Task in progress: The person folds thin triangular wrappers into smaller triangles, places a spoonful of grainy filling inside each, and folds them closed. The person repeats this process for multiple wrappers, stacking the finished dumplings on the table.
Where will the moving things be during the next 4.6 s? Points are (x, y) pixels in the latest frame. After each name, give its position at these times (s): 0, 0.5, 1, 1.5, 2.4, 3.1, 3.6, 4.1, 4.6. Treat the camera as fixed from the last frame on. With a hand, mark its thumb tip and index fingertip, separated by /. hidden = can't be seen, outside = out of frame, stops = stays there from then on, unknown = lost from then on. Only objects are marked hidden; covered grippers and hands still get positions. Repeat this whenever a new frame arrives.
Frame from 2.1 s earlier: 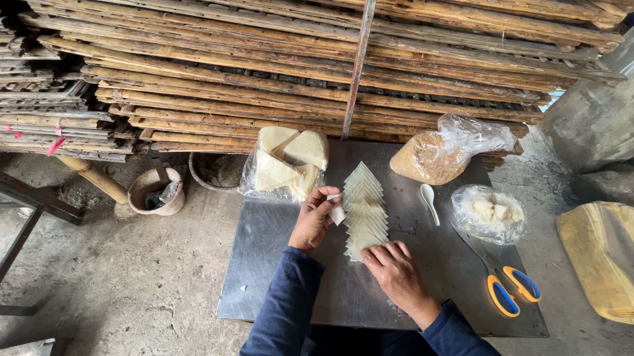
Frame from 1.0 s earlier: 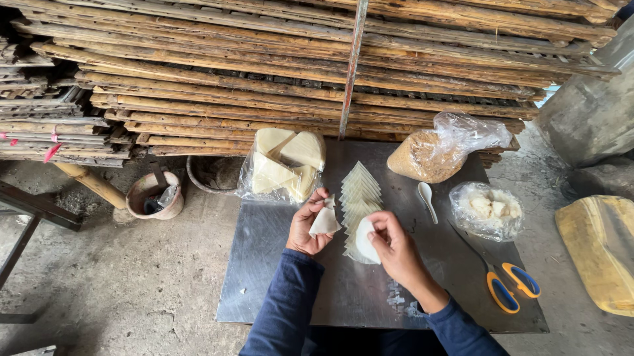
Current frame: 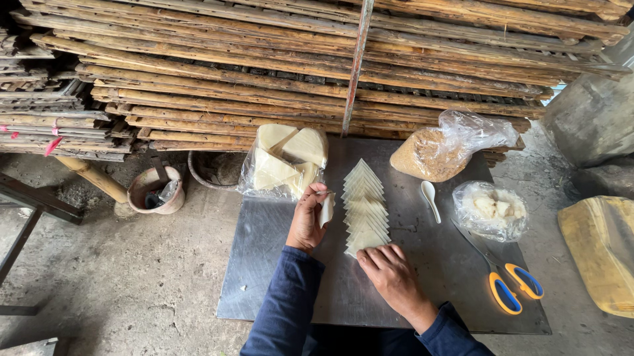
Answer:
thin pale triangular wrapper: (326, 210) (344, 218) (383, 259) (389, 273) (381, 287) (383, 283) (365, 286) (377, 286) (389, 283)
left hand: (324, 194)/(323, 187) (341, 202)/(341, 195) (375, 249)/(378, 235) (379, 270)/(378, 248) (367, 271)/(376, 269) (377, 266)/(379, 266) (374, 271)/(378, 258) (381, 270)/(395, 246) (379, 271)/(385, 270)
right hand: (366, 265)/(359, 252) (379, 243)/(379, 231) (391, 258)/(386, 252) (395, 264)/(392, 261) (453, 243)/(454, 234) (404, 282)/(391, 272) (398, 311)/(385, 289) (389, 287)/(394, 282) (399, 280)/(401, 267)

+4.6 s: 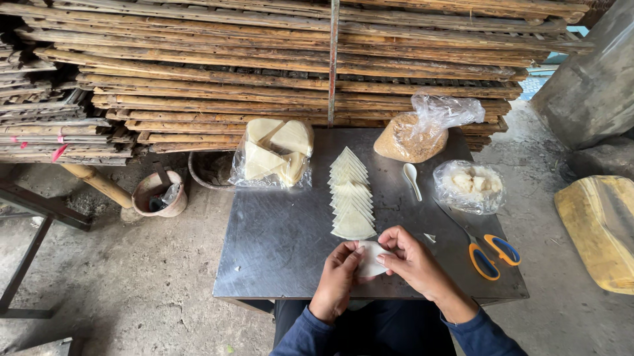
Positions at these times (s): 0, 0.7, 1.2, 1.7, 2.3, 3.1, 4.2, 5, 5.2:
thin pale triangular wrapper: (369, 259) (355, 235) (355, 237) (356, 235) (351, 239) stops
left hand: (359, 249)/(366, 248) (347, 233)/(343, 220) (347, 232)/(344, 220) (348, 232)/(347, 221) (325, 233)/(322, 220) (352, 253)/(336, 226) stops
right hand: (379, 256)/(381, 244) (365, 231)/(367, 222) (364, 235)/(367, 229) (361, 239)/(364, 232) (362, 239)/(364, 228) (493, 214)/(482, 183) (502, 202)/(491, 179) (502, 199)/(492, 180) (501, 206)/(495, 190)

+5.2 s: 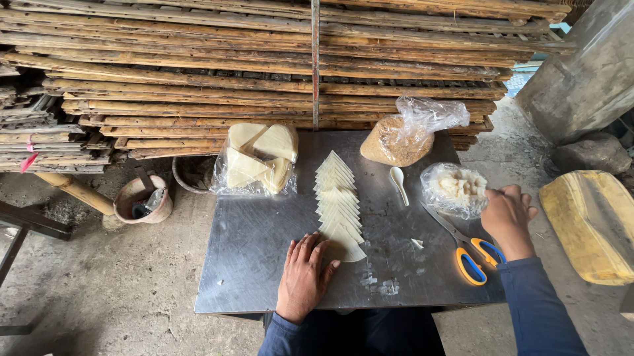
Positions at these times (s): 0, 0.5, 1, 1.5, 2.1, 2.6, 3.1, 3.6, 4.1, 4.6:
left hand: (337, 262)/(324, 239) (337, 262)/(326, 240) (333, 258)/(323, 236) (334, 252)/(327, 232) (333, 252)/(326, 236) (333, 251)/(326, 236) (331, 249)/(327, 230) (327, 220)/(325, 201) stops
right hand: (491, 209)/(485, 193) (487, 207)/(478, 188) (486, 194)/(480, 190) (364, 232)/(349, 224) (362, 233)/(340, 215) (366, 232)/(333, 225) (366, 216)/(332, 207) (361, 215)/(340, 209) (426, 210)/(394, 194) (510, 216)/(491, 191)

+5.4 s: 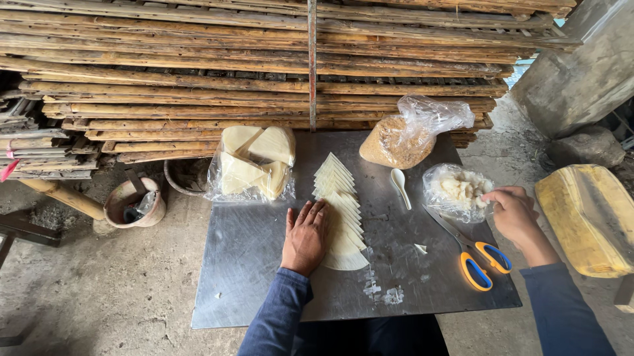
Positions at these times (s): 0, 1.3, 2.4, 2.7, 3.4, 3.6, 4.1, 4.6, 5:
left hand: (328, 225)/(324, 204) (321, 226)/(319, 204) (323, 223)/(319, 204) (322, 215)/(319, 194) stops
right hand: (499, 207)/(485, 203) (365, 216)/(344, 203) (362, 194)/(329, 194) (360, 195)/(332, 195) (344, 196)/(328, 181) (342, 203)/(333, 186) (341, 202)/(332, 180) (344, 206)/(333, 186) (344, 197)/(332, 179)

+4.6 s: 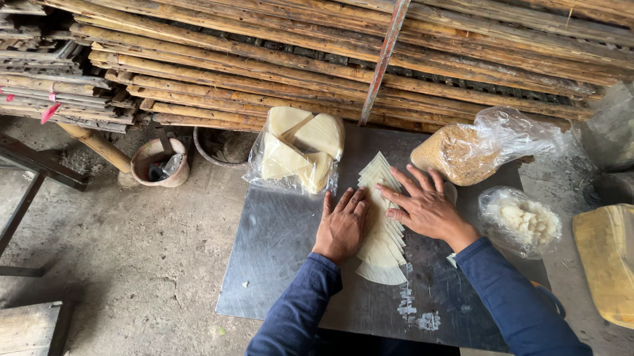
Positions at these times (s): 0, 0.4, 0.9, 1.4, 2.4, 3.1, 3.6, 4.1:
right hand: (388, 214)/(379, 189) (388, 203)/(378, 181) (406, 163)/(379, 173) (391, 174)/(389, 166) (395, 151)/(385, 154) (390, 199)/(386, 178) (387, 198)/(382, 175) (380, 182)/(380, 160)

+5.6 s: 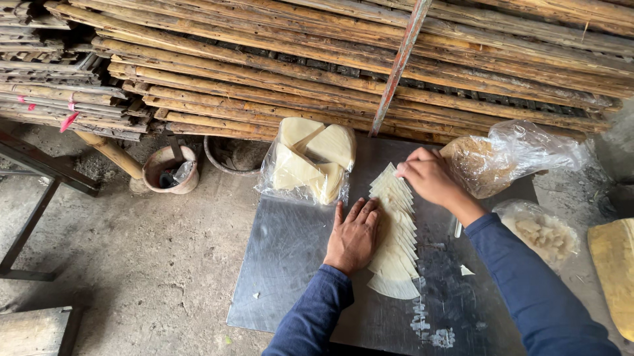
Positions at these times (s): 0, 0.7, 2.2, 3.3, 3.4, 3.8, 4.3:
right hand: (398, 167)/(396, 170) (407, 166)/(401, 169) (390, 194)/(394, 168) (385, 188)/(396, 161) (387, 191)/(399, 164) (384, 193)/(393, 164) (427, 190)/(412, 190)

